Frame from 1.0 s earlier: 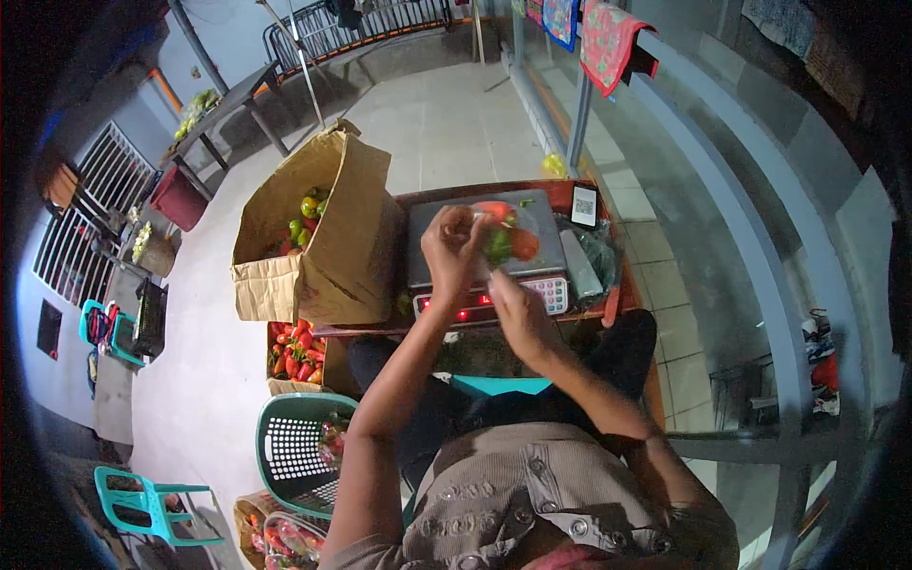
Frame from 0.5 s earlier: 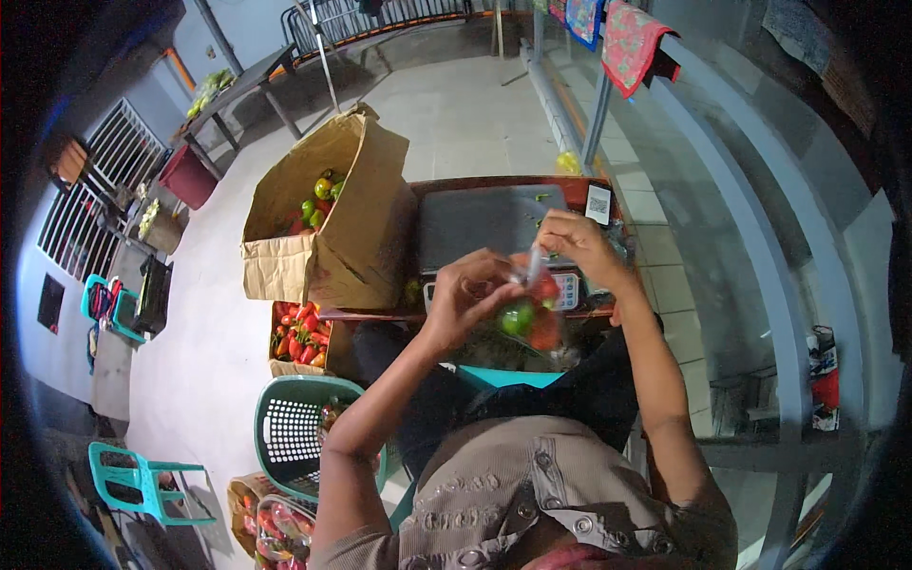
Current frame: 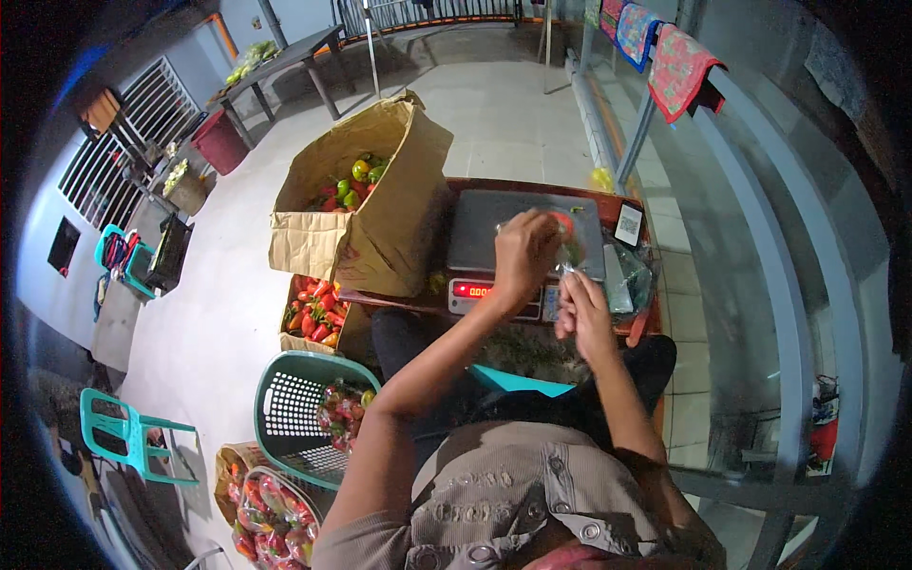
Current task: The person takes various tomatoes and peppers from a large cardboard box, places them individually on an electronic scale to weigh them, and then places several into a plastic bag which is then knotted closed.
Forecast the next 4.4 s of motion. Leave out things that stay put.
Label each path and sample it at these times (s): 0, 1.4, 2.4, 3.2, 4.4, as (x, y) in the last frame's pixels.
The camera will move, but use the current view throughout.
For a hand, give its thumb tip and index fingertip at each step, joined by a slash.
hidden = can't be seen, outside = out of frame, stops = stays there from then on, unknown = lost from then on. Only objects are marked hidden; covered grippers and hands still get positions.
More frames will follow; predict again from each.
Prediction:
clear plastic bag of red and green peppers: (564, 239) (583, 274) (569, 257) (573, 309) (548, 273)
left hand: (565, 238)/(557, 235) (570, 243)/(567, 247) (548, 256)/(541, 257) (553, 274)/(551, 274) (543, 268)/(538, 262)
right hand: (570, 279)/(563, 289) (576, 269)/(557, 271) (550, 286)/(539, 290) (564, 303)/(549, 293) (557, 254)/(562, 258)

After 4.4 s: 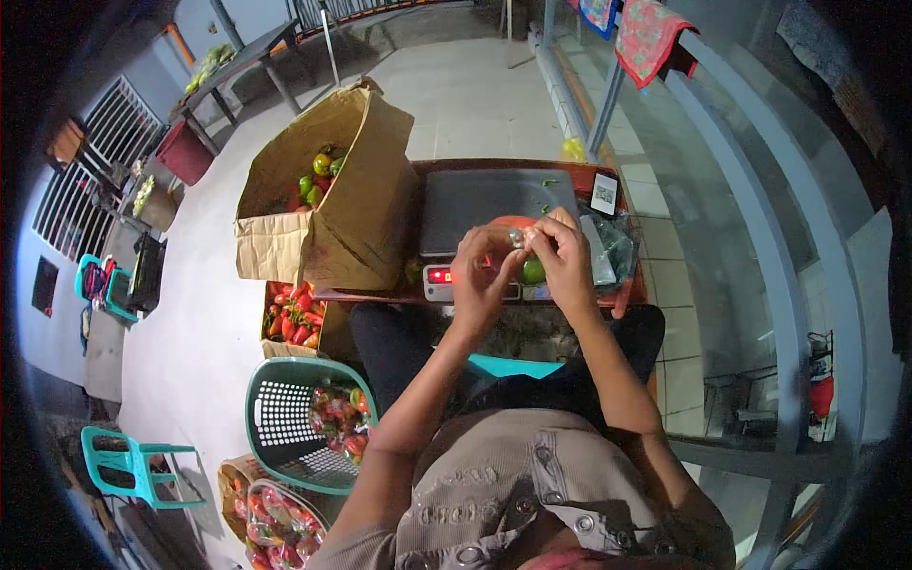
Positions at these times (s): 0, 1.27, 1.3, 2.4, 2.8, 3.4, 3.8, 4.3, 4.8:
clear plastic bag of red and green peppers: (519, 254) (525, 274) (525, 275) (538, 300) (535, 300) (530, 309) (531, 320) (539, 330) (532, 344)
left hand: (513, 249)/(507, 244) (520, 290)/(518, 257) (520, 291)/(518, 258) (527, 271)/(522, 262) (523, 268)/(521, 260) (519, 280)/(522, 262) (531, 293)/(529, 270) (535, 300)/(528, 285) (530, 314)/(529, 301)
right hand: (526, 233)/(533, 237) (527, 265)/(533, 250) (527, 266)/(533, 251) (541, 265)/(550, 256) (541, 265)/(552, 257) (539, 280)/(539, 265) (543, 284)/(547, 282) (543, 277)/(548, 285) (551, 284)/(551, 293)

